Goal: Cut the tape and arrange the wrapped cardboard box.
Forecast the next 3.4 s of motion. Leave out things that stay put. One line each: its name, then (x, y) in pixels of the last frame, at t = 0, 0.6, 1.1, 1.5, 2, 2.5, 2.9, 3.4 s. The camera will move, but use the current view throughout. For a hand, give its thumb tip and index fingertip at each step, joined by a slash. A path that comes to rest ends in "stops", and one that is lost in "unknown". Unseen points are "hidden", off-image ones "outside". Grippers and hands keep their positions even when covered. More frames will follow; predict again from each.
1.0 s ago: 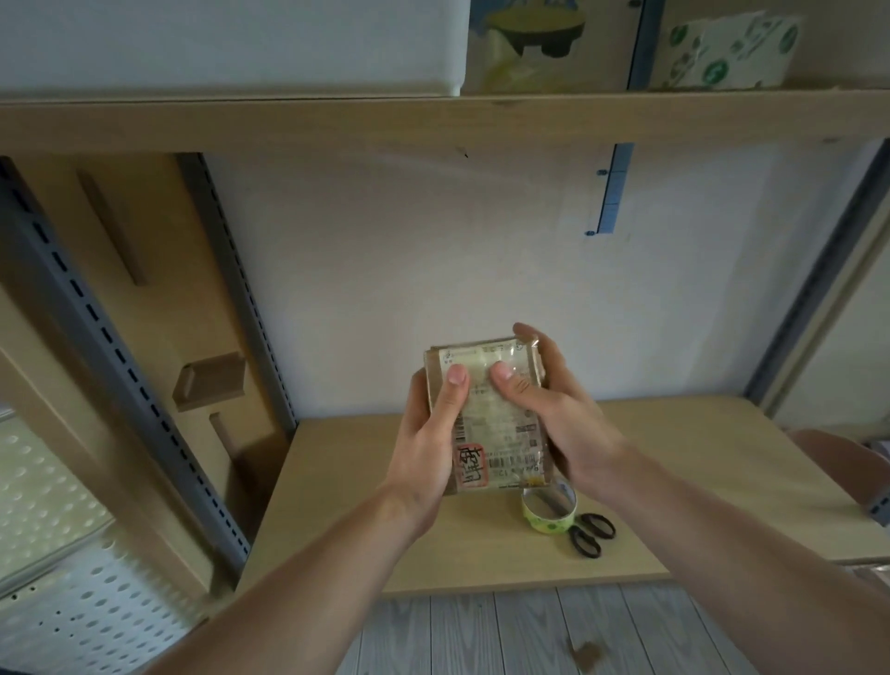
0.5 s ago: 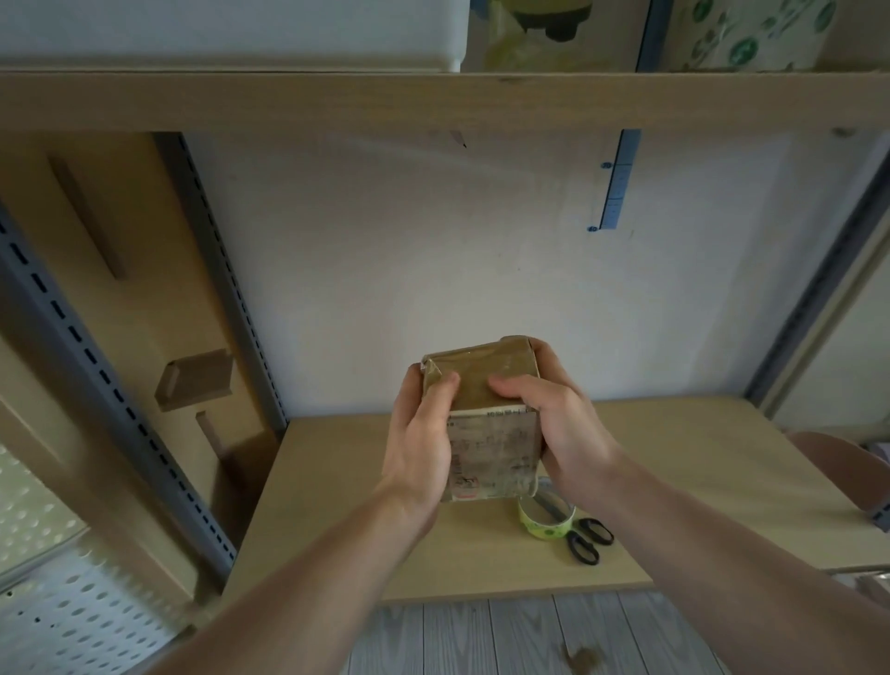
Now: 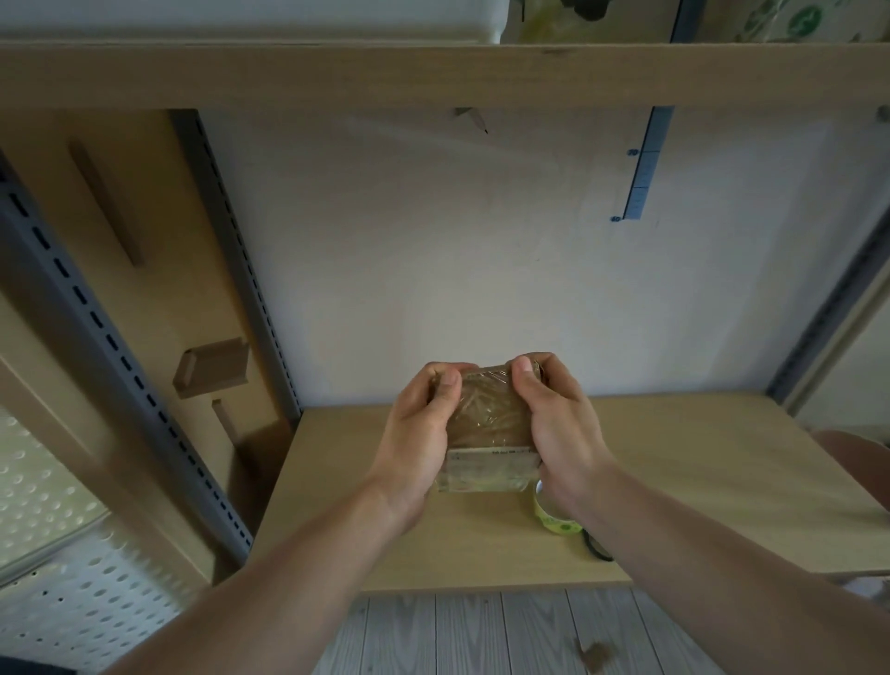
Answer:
small taped cardboard box with shipping label: (489, 427) (440, 442) (426, 410) (422, 393) (444, 421) (452, 416) (452, 433) (460, 453)
left hand: (449, 367)/(479, 376) (375, 376)/(415, 389) (398, 374)/(415, 377) (398, 377)/(405, 362) (451, 491)/(395, 387) (462, 480)/(409, 378) (442, 500)/(412, 402) (445, 504)/(439, 447)
right hand: (514, 354)/(503, 380) (431, 452)/(461, 362) (429, 428)/(456, 381) (445, 399)/(449, 378) (446, 488)/(470, 387) (470, 471)/(493, 381) (492, 484)/(493, 403) (501, 494)/(494, 435)

